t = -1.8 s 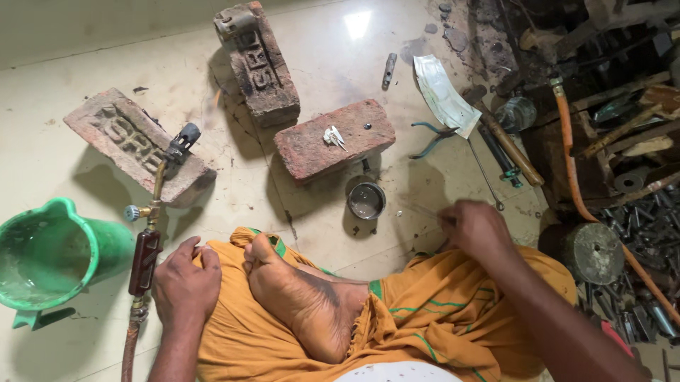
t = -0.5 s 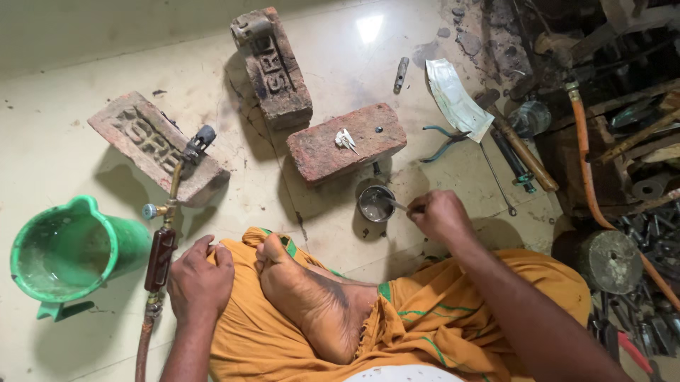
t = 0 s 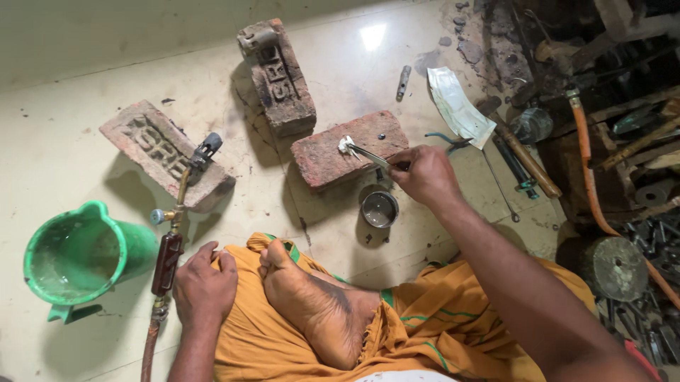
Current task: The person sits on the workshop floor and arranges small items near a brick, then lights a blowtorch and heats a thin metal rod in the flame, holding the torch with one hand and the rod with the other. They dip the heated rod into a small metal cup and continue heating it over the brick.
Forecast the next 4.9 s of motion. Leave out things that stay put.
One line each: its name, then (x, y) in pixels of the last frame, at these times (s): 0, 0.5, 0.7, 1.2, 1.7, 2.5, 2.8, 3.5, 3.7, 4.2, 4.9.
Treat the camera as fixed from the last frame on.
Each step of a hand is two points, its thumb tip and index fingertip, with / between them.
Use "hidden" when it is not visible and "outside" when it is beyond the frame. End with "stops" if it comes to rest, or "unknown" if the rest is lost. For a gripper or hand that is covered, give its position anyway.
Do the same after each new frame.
metal tweezers: (370, 156) (464, 205) (490, 218) (491, 225) (482, 204) (472, 197) (472, 197) (472, 197) (472, 197) (472, 197) (496, 191)
left hand: (224, 250)/(214, 241) (221, 253)/(213, 243) (216, 255)/(207, 246) (210, 256)/(202, 248) (213, 254)/(205, 246) (214, 258)/(205, 249) (214, 258)/(205, 250) (222, 254)/(212, 246) (224, 255)/(213, 246) (223, 257)/(212, 247) (204, 263)/(194, 254)
right hand: (390, 171)/(391, 158) (488, 205)/(493, 197) (487, 234)/(488, 222) (471, 241)/(469, 233) (476, 220)/(479, 215) (432, 222)/(429, 218) (431, 220)/(430, 218) (351, 149)/(353, 145) (352, 149)/(353, 146) (433, 119)/(424, 108) (494, 215)/(494, 209)

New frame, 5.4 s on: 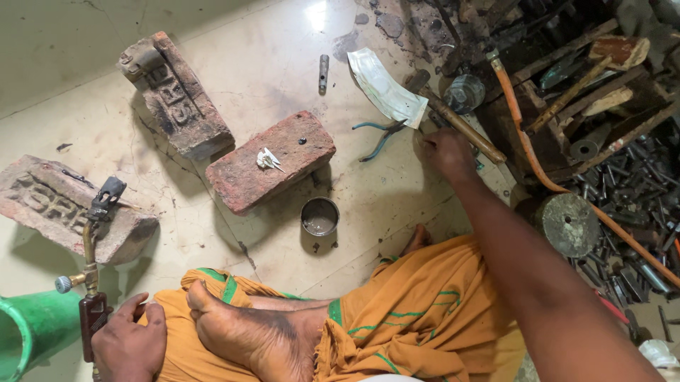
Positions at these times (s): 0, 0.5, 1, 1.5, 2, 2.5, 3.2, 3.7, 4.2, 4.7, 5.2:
blowtorch with brown handle: (90, 276) (90, 276) (90, 276) (90, 276) (90, 276) (90, 276) (92, 271) (74, 284) (250, 250) (252, 239) (252, 237)
metal tweezers: (449, 173) (462, 184) stops
small metal cup: (320, 216) (320, 216) (320, 216) (320, 216) (320, 216) (314, 215) (392, 175) stops
blue-handled pliers: (381, 134) (381, 134) (392, 142) (402, 149) (423, 161) (445, 174) stops
left hand: (151, 303)/(141, 294) (159, 301)/(148, 293) (166, 294)/(154, 286) (160, 296)/(149, 288) (156, 294)/(147, 286) (112, 358)/(91, 348) (128, 292)/(102, 291) (111, 314)/(93, 309) (256, 302)/(243, 286) (259, 314)/(239, 285) (264, 316)/(237, 287)
right hand: (425, 147)/(427, 142) (342, 166)/(350, 167) (345, 135)/(347, 132) (398, 173)/(384, 162) (458, 171)/(445, 163) (345, 228)/(321, 206) (425, 188)/(422, 144) (412, 259)/(406, 245) (224, 262)/(247, 255) (245, 252)/(245, 241) (248, 260)/(242, 242)

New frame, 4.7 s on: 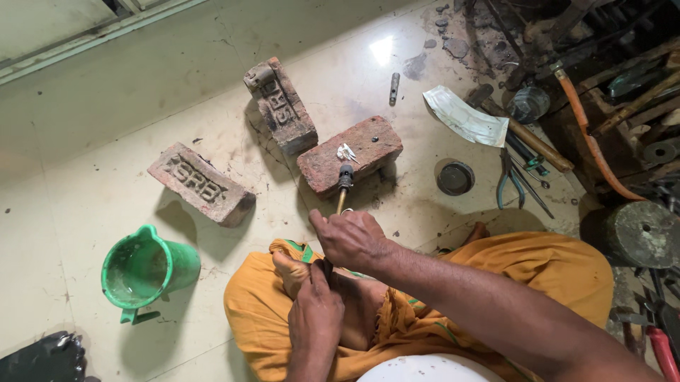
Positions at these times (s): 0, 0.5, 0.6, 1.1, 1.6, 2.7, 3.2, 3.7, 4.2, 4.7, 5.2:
blowtorch with brown handle: (340, 208) (339, 208) (339, 208) (338, 212) (341, 216) (342, 216) (333, 243) (329, 246) (314, 252) stops
thin metal rod: hidden hidden hidden hidden hidden hidden hidden hidden hidden (511, 181) (531, 196)
left hand: (330, 290)/(314, 263) (333, 293)/(312, 265) (333, 294)/(312, 266) (330, 293)/(314, 271) (331, 299)/(313, 273) (330, 297)/(314, 269) (330, 294)/(312, 270) (321, 299)/(306, 278) (300, 298)/(290, 277) (299, 299)/(287, 279) (307, 298)/(294, 278)
right hand: (325, 230)/(325, 221) (326, 238)/(322, 223) (327, 240)/(323, 224) (312, 258)/(317, 226) (326, 248)/(332, 240) (324, 249)/(332, 239) (329, 261)/(340, 215) (439, 245)/(451, 229) (527, 199)/(523, 192) (519, 200)/(525, 196) (561, 235)/(562, 224)

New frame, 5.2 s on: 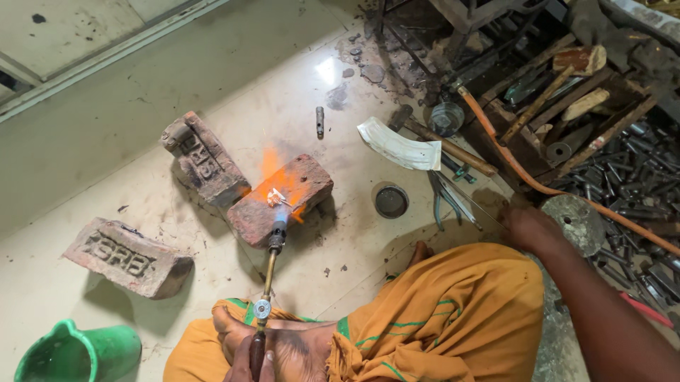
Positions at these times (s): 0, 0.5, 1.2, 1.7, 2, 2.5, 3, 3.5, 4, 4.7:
blowtorch with brown handle: (263, 306) (271, 294) (267, 290) (273, 290) (271, 292) (268, 275) (278, 271) (276, 295) stops
thin metal rod: (470, 201) (521, 194) (396, 234) (351, 249) (344, 268) (286, 286) (286, 286) (286, 286) (324, 254) (309, 234)
left hand: (268, 348)/(253, 330) (273, 344)/(254, 327) (273, 343)/(254, 322) (277, 345)/(256, 321) (275, 345)/(252, 321) (274, 360)/(247, 333) stops
right hand: (505, 232)/(505, 221) (602, 227)/(600, 220) (493, 259)/(488, 241) (423, 305)/(422, 295) (399, 334)/(400, 319) (251, 339)/(235, 309) (261, 324)/(248, 299) (352, 280)/(354, 248) (388, 267)/(386, 252) (422, 255)/(399, 230)

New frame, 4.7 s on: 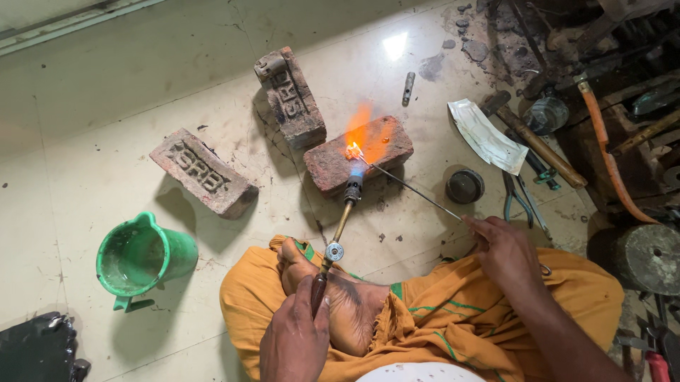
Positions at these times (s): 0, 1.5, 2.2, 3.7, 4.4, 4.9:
blowtorch with brown handle: (334, 249) (333, 248) (329, 248) (327, 246) (333, 225) (338, 230)
thin metal rod: (412, 189) (410, 192) (408, 183) (425, 195) (411, 229) (411, 229)
right hand: (484, 247)/(466, 217) (481, 251)/(460, 216) (468, 231)/(453, 206) (465, 242)/(455, 216) (325, 288)/(322, 247) (326, 275)/(318, 244)

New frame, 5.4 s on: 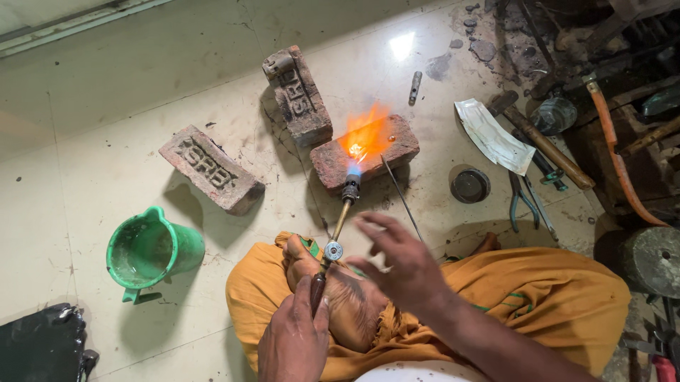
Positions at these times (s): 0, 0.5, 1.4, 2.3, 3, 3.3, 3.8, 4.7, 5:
thin metal rod: (405, 204) (414, 202) (394, 151) (413, 172) (414, 185) (411, 180) (415, 174) (410, 176) (396, 178)
right hand: (353, 266)/(358, 225) (445, 251)/(446, 240) (464, 164)/(441, 155) (480, 201)/(474, 192) (473, 214)/(469, 205) (470, 209)/(468, 200) (472, 206)/(472, 198) (469, 205)/(466, 195) (456, 212)/(447, 198)

